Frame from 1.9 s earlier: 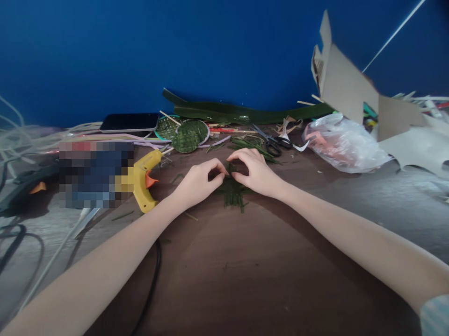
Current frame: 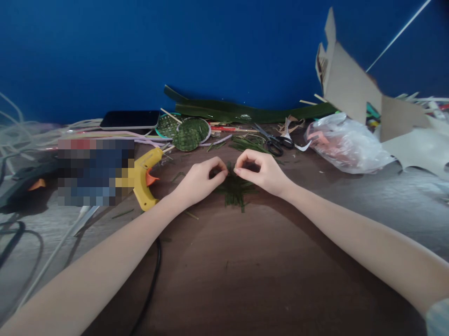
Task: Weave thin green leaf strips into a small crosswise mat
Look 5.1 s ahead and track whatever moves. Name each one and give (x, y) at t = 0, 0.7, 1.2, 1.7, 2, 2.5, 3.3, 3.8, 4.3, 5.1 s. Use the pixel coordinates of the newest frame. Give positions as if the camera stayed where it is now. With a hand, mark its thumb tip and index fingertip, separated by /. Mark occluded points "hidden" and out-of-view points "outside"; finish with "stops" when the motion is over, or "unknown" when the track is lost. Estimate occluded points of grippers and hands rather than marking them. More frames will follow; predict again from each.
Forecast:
left hand: (226, 173)/(226, 176) (230, 171)/(232, 181) (224, 181)/(227, 177) (228, 185)/(227, 174) stops
right hand: (235, 171)/(240, 172) (236, 166)/(237, 159) (240, 170)/(239, 166) (240, 166)/(239, 164) (241, 171)/(236, 165) (240, 165)/(236, 162) (243, 164)/(231, 160) (240, 169)/(235, 167) (235, 170)/(234, 168) (236, 174)/(233, 166)

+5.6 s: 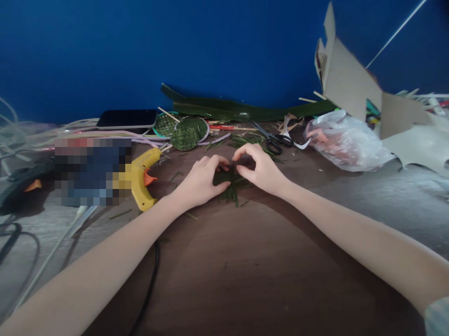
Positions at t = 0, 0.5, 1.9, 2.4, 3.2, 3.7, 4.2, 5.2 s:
left hand: (227, 183)/(228, 167) (226, 183)/(229, 165) (223, 177)/(215, 167) (223, 177)/(216, 169) (215, 178)/(223, 180) (211, 174)/(221, 174) (210, 172)/(221, 168) (221, 178)/(217, 173)
right hand: (241, 168)/(237, 164) (243, 170)/(237, 162) (232, 173)/(229, 167) (231, 174)/(229, 170) (249, 163)/(241, 164) (241, 168)/(233, 173) (241, 170)/(235, 178) (230, 178)/(228, 174)

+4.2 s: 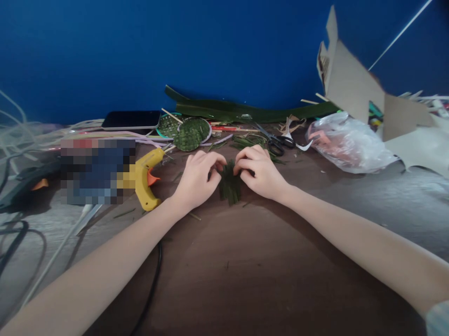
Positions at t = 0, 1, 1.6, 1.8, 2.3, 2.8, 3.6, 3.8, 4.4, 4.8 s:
thin green leaf strip: hidden hidden hidden hidden hidden hidden (253, 148) (252, 144) (254, 137) (253, 135)
left hand: (212, 172)/(224, 168) (223, 179)/(219, 174) (224, 179)/(219, 174) (223, 179)/(219, 174) (228, 181)/(225, 174) (227, 180)/(228, 171) (224, 175)/(223, 165) (230, 183)/(224, 164) (214, 163)/(220, 160) (208, 159)/(220, 155)
right hand: (243, 170)/(237, 178) (233, 179)/(230, 175) (233, 178)/(229, 177) (233, 177)/(231, 172) (259, 159)/(248, 152) (265, 152)/(255, 146) (261, 150)/(260, 151) (261, 147)/(261, 148) (267, 143)/(261, 140) (265, 140)/(259, 138)

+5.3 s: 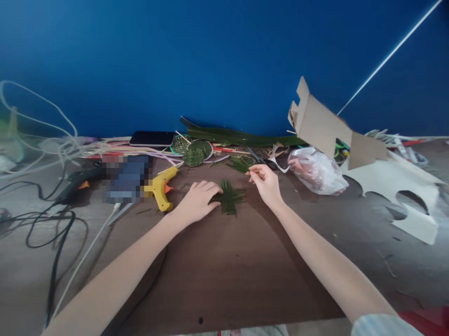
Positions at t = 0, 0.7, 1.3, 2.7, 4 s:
thin green leaf strip: (241, 171) (235, 170) (232, 172) (229, 179) (230, 183)
left hand: (218, 202)/(220, 196) (222, 194)/(220, 182) (224, 196)/(220, 183) (224, 195)/(219, 182) (225, 195)/(224, 180)
right hand: (251, 173)/(251, 171) (245, 175)/(242, 174) (240, 174)/(237, 173) (237, 183)/(235, 180) (237, 186)/(236, 184)

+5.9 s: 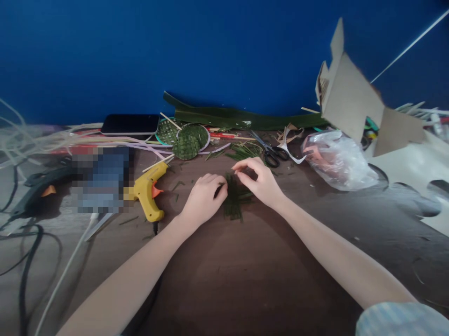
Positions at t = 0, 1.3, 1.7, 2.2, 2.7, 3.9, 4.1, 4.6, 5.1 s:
right hand: (240, 174)/(233, 171) (233, 184)/(231, 174) (234, 184)/(231, 175) (231, 183)/(229, 173) (231, 183)/(230, 174) (237, 180)/(232, 183) (237, 180)/(231, 183) (238, 179)/(231, 179) (237, 186)/(234, 180)

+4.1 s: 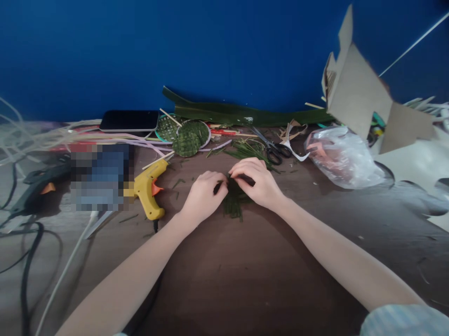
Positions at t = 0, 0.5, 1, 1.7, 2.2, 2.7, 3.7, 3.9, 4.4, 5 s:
left hand: (220, 185)/(227, 187) (221, 184)/(226, 187) (221, 184)/(226, 186) (225, 190)/(228, 185) (225, 189)/(229, 187) (224, 189)/(226, 182) (225, 189)/(231, 183) (229, 189)/(230, 185) (227, 184)/(230, 184) (225, 183)/(228, 185)
right hand: (239, 178)/(232, 181) (239, 177)/(232, 177) (238, 184)/(236, 177) (235, 184)/(236, 176) (242, 168)/(241, 166) (238, 182)/(240, 178) (241, 173)/(243, 170) (236, 175)/(237, 171) (241, 176)/(239, 179) (238, 182)/(236, 177)

